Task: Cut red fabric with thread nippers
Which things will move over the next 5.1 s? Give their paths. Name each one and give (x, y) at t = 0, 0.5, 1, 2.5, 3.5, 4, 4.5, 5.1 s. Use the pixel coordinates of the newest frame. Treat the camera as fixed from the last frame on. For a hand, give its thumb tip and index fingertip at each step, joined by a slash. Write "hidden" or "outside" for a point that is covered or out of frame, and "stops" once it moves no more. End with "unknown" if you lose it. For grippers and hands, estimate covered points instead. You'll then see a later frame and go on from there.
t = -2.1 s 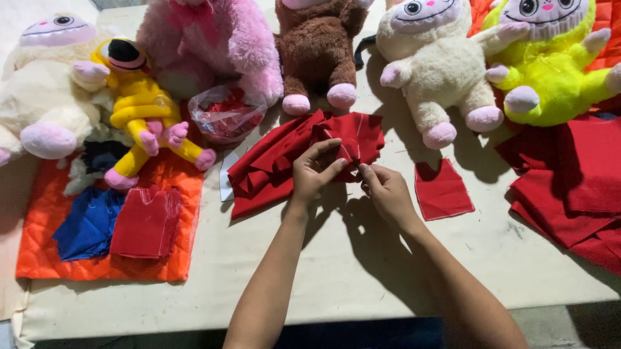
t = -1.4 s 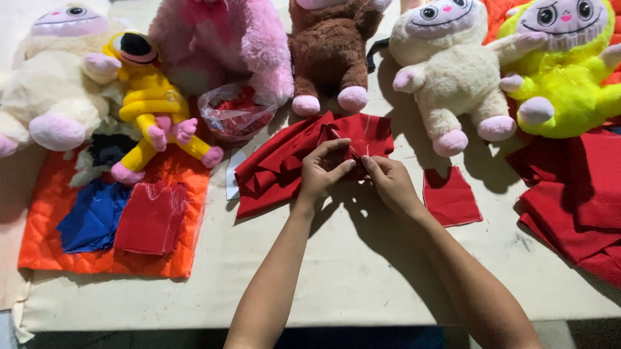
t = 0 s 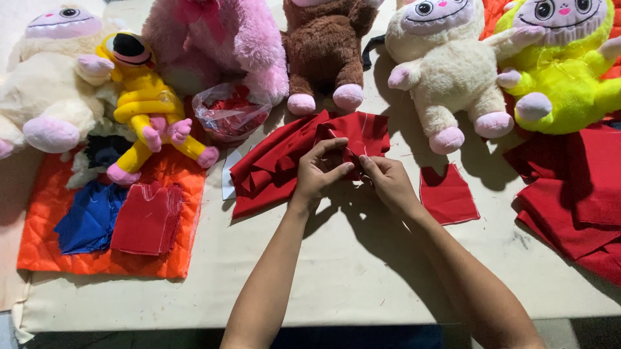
large red fabric with chalk marks: (301, 153) (300, 154) (300, 154) (301, 153) (298, 149) (305, 154) (314, 147) (311, 146)
black thread nippers: (362, 163) (360, 163) (360, 164) (362, 168) (377, 167) (388, 157) (394, 143) (389, 143)
left hand: (354, 166)/(344, 136) (356, 171)/(349, 142) (358, 173)/(351, 143) (359, 181)/(357, 147) (340, 161)/(336, 140) (257, 98)/(253, 88) (318, 154)/(315, 140) (331, 145)/(334, 151)
right hand: (364, 156)/(356, 171) (365, 157)/(359, 173) (362, 158)/(364, 176) (365, 159)/(365, 179) (373, 150)/(378, 177) (371, 163)/(381, 164) (380, 146)/(381, 136) (373, 152)/(388, 153)

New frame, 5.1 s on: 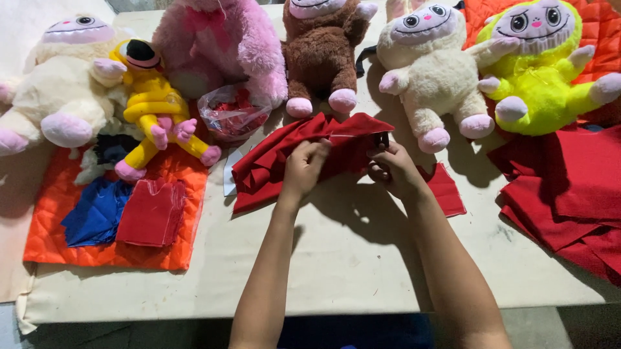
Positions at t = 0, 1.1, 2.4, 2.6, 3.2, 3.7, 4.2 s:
black thread nippers: (382, 144) (366, 170) stops
left hand: (328, 146)/(331, 152) (341, 169)/(348, 154) (343, 165)/(336, 136) (346, 167)/(337, 134) (353, 172)/(353, 148) (353, 174)/(351, 147) (349, 171)/(345, 142)
right hand: (368, 153)/(382, 154) (373, 164)/(360, 170) (367, 167)/(371, 190) (368, 163)/(369, 185) (362, 165)/(360, 178) (366, 166)/(359, 175) (370, 167)/(359, 175)

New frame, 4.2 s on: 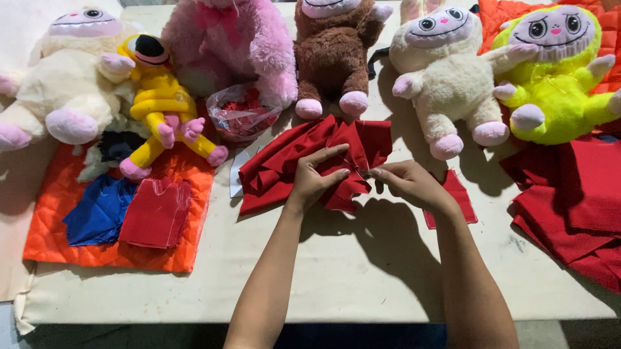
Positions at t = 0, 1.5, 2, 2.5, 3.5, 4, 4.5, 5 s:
black thread nippers: (369, 175) (361, 169) (359, 168) (360, 171) (360, 173) (375, 176) (365, 177) hidden
left hand: (353, 174)/(350, 145) (358, 176)/(352, 143) (360, 177)/(355, 143) (361, 180)/(356, 143) (363, 189)/(360, 147) (352, 174)/(355, 150) (359, 185)/(361, 155) (362, 186)/(361, 152)

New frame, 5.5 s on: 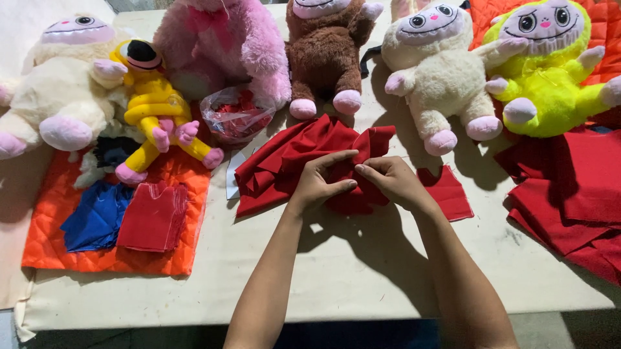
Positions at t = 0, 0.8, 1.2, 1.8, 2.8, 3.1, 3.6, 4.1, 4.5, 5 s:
black thread nippers: hidden hidden hidden hidden (378, 157) (385, 152) (363, 157) (375, 157) (361, 182) (369, 164)
left hand: (357, 186)/(356, 150) (356, 187)/(354, 146) (358, 189)/(356, 146) (359, 192)/(355, 143) (346, 161)/(337, 146) (341, 155)/(336, 153) (345, 177)/(343, 166) (315, 157)/(318, 152) (312, 153)/(316, 141) (332, 157)/(330, 152)
right hand: (362, 167)/(356, 175) (363, 167)/(356, 173) (362, 168)/(359, 179) (361, 169)/(361, 181) (363, 167)/(365, 157) (371, 153)/(371, 150) (354, 166)/(356, 167) (381, 151)/(365, 150) (355, 181)/(354, 189) (368, 160)/(360, 159)

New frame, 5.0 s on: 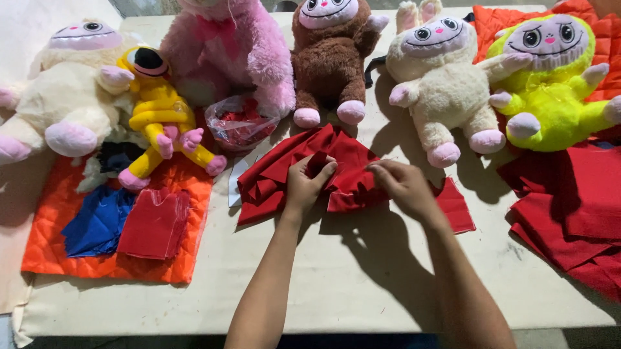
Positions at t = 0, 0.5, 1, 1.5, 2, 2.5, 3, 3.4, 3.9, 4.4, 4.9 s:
black thread nippers: (374, 173) (356, 175) (363, 169) (361, 172) (357, 178) (356, 178) (362, 170) (364, 175) (360, 175) (368, 161) (371, 161)
left hand: (337, 164)/(334, 159) (341, 164)/(339, 159) (335, 156)/(336, 150) (346, 170)/(348, 179) (351, 175)/(352, 185) (349, 175)/(351, 183) (347, 170)/(352, 171) (311, 147)/(332, 144) (346, 161)/(346, 173) (339, 159)/(338, 165) (344, 167)/(341, 174)
right hand: (373, 168)/(364, 168) (356, 168)/(348, 172) (366, 161)/(355, 169) (364, 163)/(354, 168) (361, 168)/(351, 174) (360, 168)/(349, 175) (366, 162)/(357, 174) (352, 170)/(352, 164) (347, 175)/(349, 165) (356, 165)/(358, 157) (359, 165)/(360, 163)

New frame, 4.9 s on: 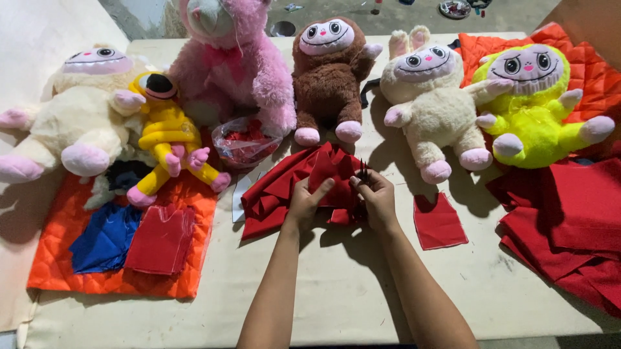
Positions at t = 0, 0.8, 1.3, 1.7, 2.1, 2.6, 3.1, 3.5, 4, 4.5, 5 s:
black thread nippers: (363, 174) (346, 187) (342, 187) (342, 186) (342, 185) stops
left hand: (338, 179)/(335, 186) (327, 178)/(306, 162) (331, 180)/(308, 164) (331, 180)/(308, 164) (330, 177)/(306, 160) (330, 179)/(309, 161) (331, 177)/(310, 161) (332, 178)/(309, 162) (334, 180)/(311, 162) (331, 178)/(311, 163) (336, 179)/(317, 164)
right hand: (351, 177)/(353, 176) (349, 176)/(341, 191) (344, 178)/(334, 184) (345, 179)/(334, 185) (345, 179)/(335, 187) (344, 175)/(334, 183) (345, 176)/(335, 183) (344, 177)/(335, 183) (346, 177)/(338, 183) stops

